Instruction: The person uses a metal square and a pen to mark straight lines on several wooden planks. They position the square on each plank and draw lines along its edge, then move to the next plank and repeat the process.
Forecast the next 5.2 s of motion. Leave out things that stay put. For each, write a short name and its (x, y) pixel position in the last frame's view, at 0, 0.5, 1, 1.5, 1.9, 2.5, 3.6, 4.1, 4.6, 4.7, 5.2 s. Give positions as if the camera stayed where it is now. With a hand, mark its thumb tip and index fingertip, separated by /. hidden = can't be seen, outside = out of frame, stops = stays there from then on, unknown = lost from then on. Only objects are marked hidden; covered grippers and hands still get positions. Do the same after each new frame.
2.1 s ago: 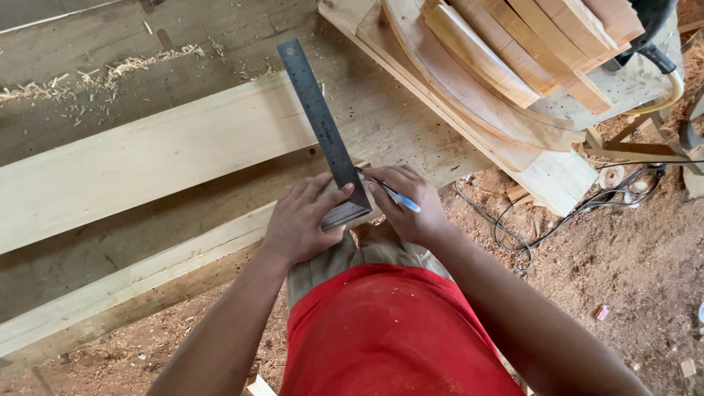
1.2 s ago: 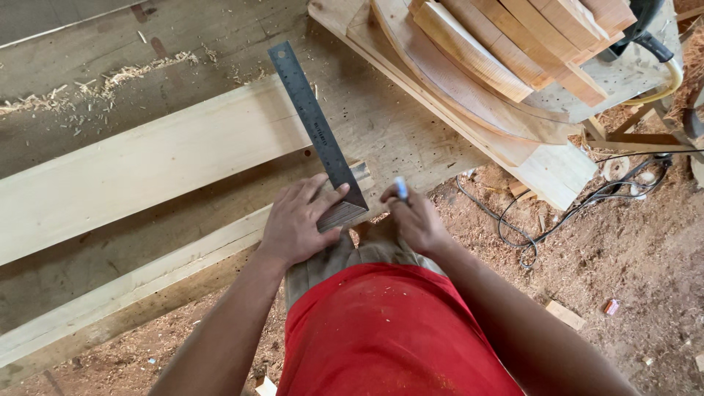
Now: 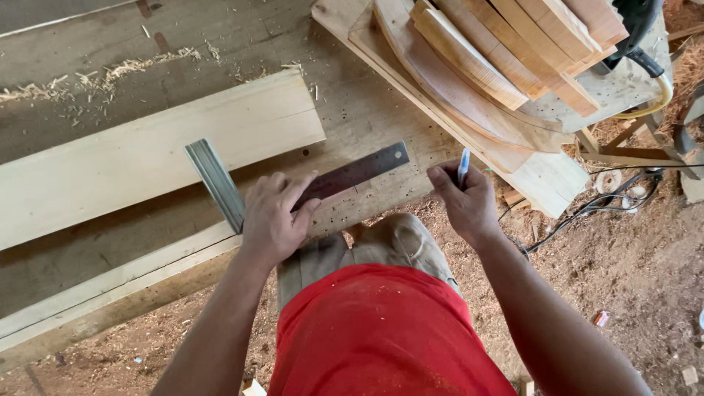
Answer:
blue and white pen: (462, 172) (439, 182) (434, 187) (435, 185) (449, 175) (412, 190) stops
right hand: (433, 172)/(432, 175) (414, 187)/(417, 190) (412, 193)/(415, 196) (413, 191)/(415, 193) (431, 172)/(414, 184) (390, 183)/(384, 175) (384, 187)/(387, 181) stops

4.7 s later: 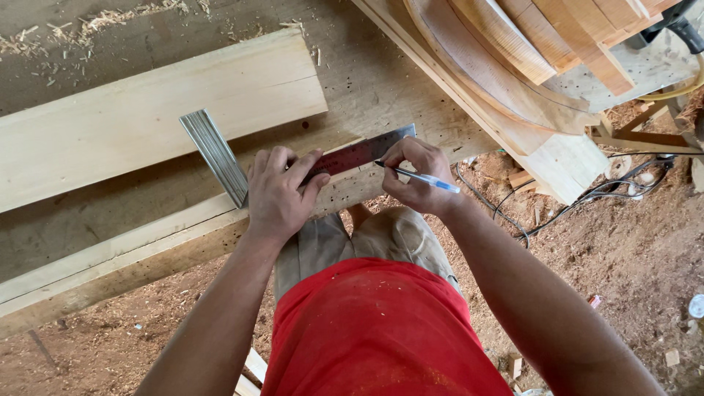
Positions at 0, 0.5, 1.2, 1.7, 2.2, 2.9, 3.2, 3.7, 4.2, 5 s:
metal try square: (333, 163) (334, 163) (333, 164) (334, 163) (317, 115) (334, 101) (333, 97) (335, 97) stops
blue and white pen: (418, 176) (417, 176) (416, 177) (419, 177) (404, 188) (392, 171) (389, 170) (397, 161) (397, 161) (421, 158)
left hand: (330, 180)/(316, 155) (331, 182)/(316, 156) (331, 182)/(316, 155) (332, 182)/(318, 155) (327, 146)/(317, 152) (360, 224)/(358, 154) (352, 207)/(360, 161) stops
right hand: (390, 170)/(394, 166) (390, 170)/(394, 168) (389, 169)/(393, 168) (391, 171)/(395, 167) (380, 202)/(376, 195) (369, 188)/(367, 196) (364, 187)/(362, 191) (375, 179)/(369, 177) (378, 180)/(370, 177) (402, 156)/(401, 146)

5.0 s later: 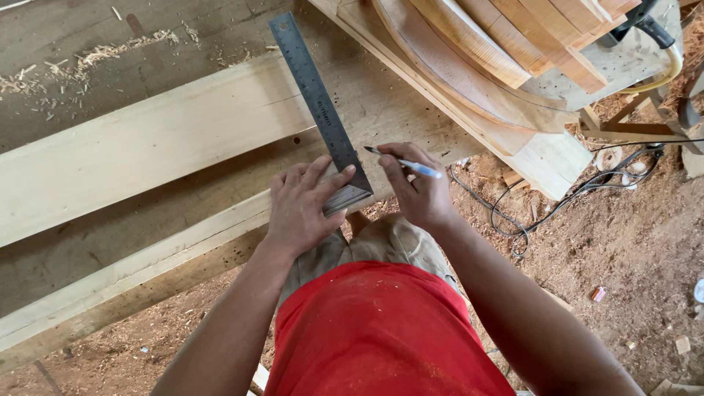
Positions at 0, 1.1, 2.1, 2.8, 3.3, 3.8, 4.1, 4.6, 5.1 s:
metal try square: (322, 112) (323, 114) (187, 171) outside outside outside outside stops
blue and white pen: (405, 163) (409, 165) (283, 230) outside outside outside outside outside outside
left hand: (344, 216)/(350, 170) (345, 221)/(350, 172) (238, 289)/(212, 261) outside outside (11, 387)/(23, 372) (0, 392)/(15, 374) stops
right hand: (386, 162)/(385, 152) (404, 176)/(395, 189) (272, 255)/(274, 253) outside outside outside outside outside outside

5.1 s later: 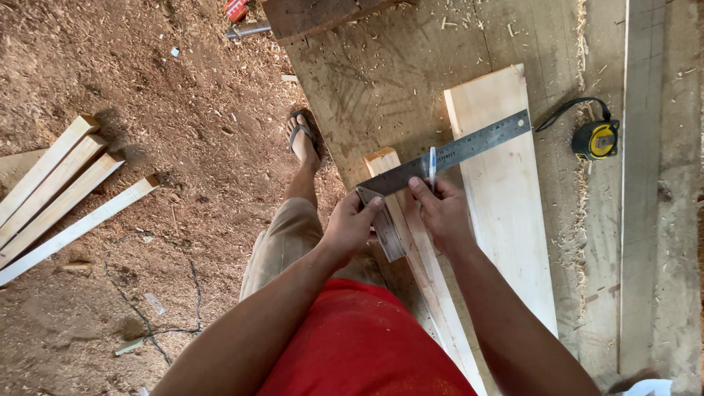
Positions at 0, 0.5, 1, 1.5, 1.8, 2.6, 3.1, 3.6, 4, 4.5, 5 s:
metal try square: (429, 164) (426, 164) (424, 166) (434, 162) (447, 159) (426, 161) (474, 204) (516, 273) (473, 215) stops
blue and white pen: (432, 171) (433, 172) (430, 173) (437, 152) (416, 157) (491, 146) (638, 238) (644, 339) (525, 268) (523, 260) (521, 259)
left hand: (380, 198)/(385, 196) (377, 199)/(382, 198) (374, 199)/(380, 199) (377, 199)/(378, 200) (374, 201)/(374, 203) (371, 196)/(373, 200) (382, 220)/(386, 213) (477, 265)/(473, 222) (460, 215)/(479, 196) (457, 212)/(476, 191) (456, 210)/(477, 190)
right hand: (415, 182)/(414, 193) (411, 186)/(410, 190) (408, 186)/(407, 191) (418, 151)/(402, 161) (400, 156)/(392, 164) (475, 143)/(459, 154) (659, 240)/(604, 210) (593, 318)/(597, 315) (498, 265)/(514, 268) (496, 259)/(516, 263) (494, 259)/(513, 263)

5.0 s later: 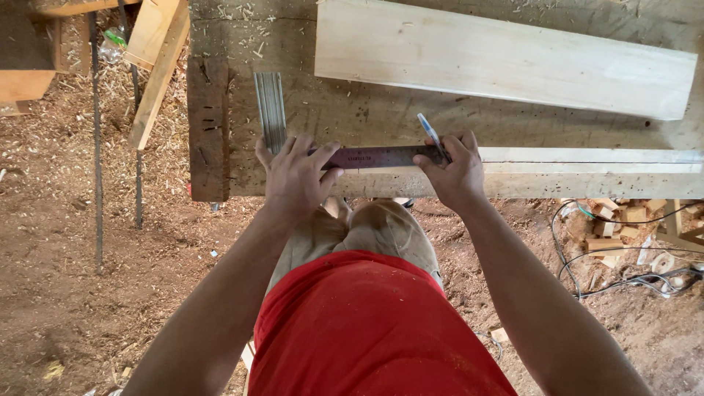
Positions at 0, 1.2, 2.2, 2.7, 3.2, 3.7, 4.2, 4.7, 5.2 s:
metal try square: (354, 158) (348, 152) (349, 150) (350, 150) (329, 115) (334, 144) (304, 167) (319, 165) (320, 164)
blue and white pen: (431, 136) (434, 163) (384, 183) (385, 182) (402, 182) (362, 217) (335, 168) (330, 161) (331, 159)
left hand: (339, 174)/(333, 146) (335, 170)/(333, 139) (333, 165)/(331, 137) (333, 165)/(331, 137) (293, 178)/(280, 166) (331, 241)/(320, 222) (323, 235)/(324, 225) (329, 223)/(335, 217) (324, 223)/(334, 218)
right hand: (416, 161)/(432, 145) (412, 146)/(396, 153) (353, 174)/(359, 170) (352, 174)/(360, 170) (381, 176)/(374, 167) (359, 243)/(366, 236) (334, 200)/(340, 187) (326, 189)/(337, 188) (328, 187)/(337, 188)

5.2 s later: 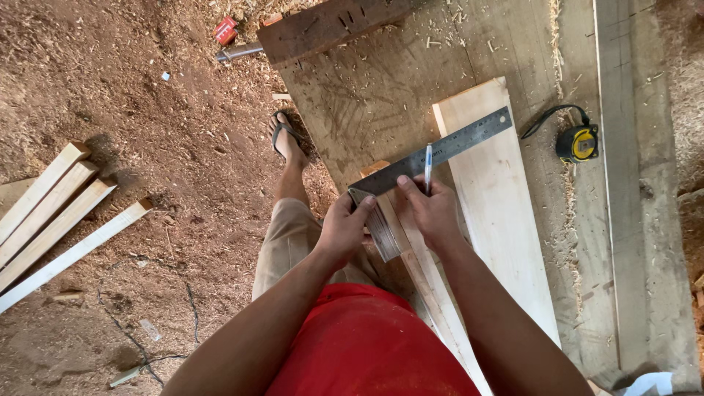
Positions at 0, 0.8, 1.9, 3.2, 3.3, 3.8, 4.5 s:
metal try square: (418, 162) (419, 158) (403, 177) (557, 276) (574, 310) outside outside
blue and white pen: (428, 168) (429, 166) (437, 148) (490, 306) (507, 337) outside outside
left hand: (371, 197)/(374, 201) (372, 196)/(376, 200) (378, 199)/(379, 201) (490, 299)/(489, 286) (498, 332)/(496, 313) (480, 371)/(498, 367) (502, 382)/(528, 389)
right hand: (402, 180)/(403, 187) (404, 177)/(404, 185) (414, 145)/(407, 155) (470, 320)/(493, 293) (485, 342)/(508, 320) outside outside

